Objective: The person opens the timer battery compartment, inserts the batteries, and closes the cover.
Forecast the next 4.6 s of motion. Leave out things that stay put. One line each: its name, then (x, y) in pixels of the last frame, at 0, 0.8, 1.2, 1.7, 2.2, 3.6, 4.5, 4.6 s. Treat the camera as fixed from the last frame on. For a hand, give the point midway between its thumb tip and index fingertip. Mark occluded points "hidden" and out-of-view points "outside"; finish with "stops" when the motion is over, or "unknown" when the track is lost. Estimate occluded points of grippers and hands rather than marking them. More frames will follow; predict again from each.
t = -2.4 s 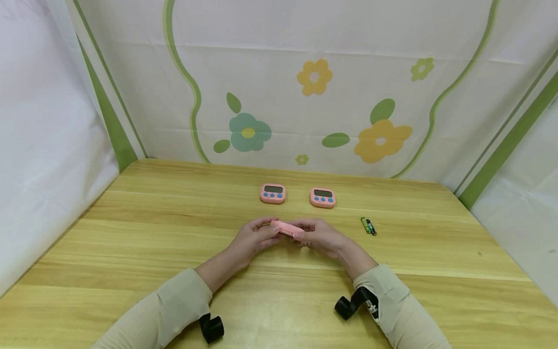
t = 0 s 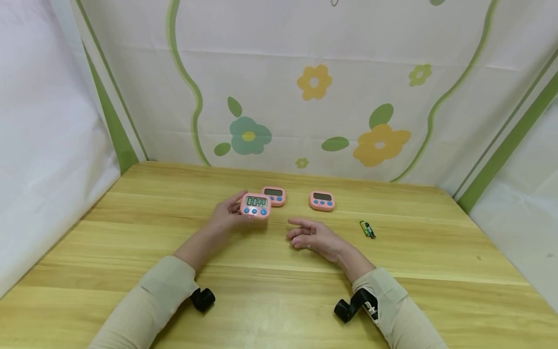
pink digital timer: (255, 206) (224, 189) (221, 191) (221, 192) (220, 192) (215, 192) stops
left hand: (248, 204) (214, 188) (211, 188) (212, 189) (210, 190) (204, 191) (240, 180) (246, 181)

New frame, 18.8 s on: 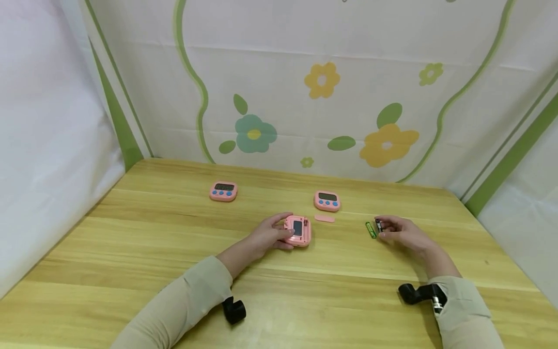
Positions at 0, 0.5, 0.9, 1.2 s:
black battery: (379, 227) (374, 215) (351, 213) (336, 210)
right hand: (380, 227) (375, 216) (351, 212) (337, 209)

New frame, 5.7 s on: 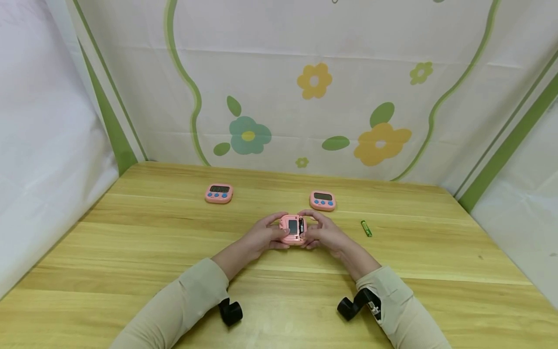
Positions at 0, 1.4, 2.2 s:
right hand: (301, 226) (326, 218) (322, 223)

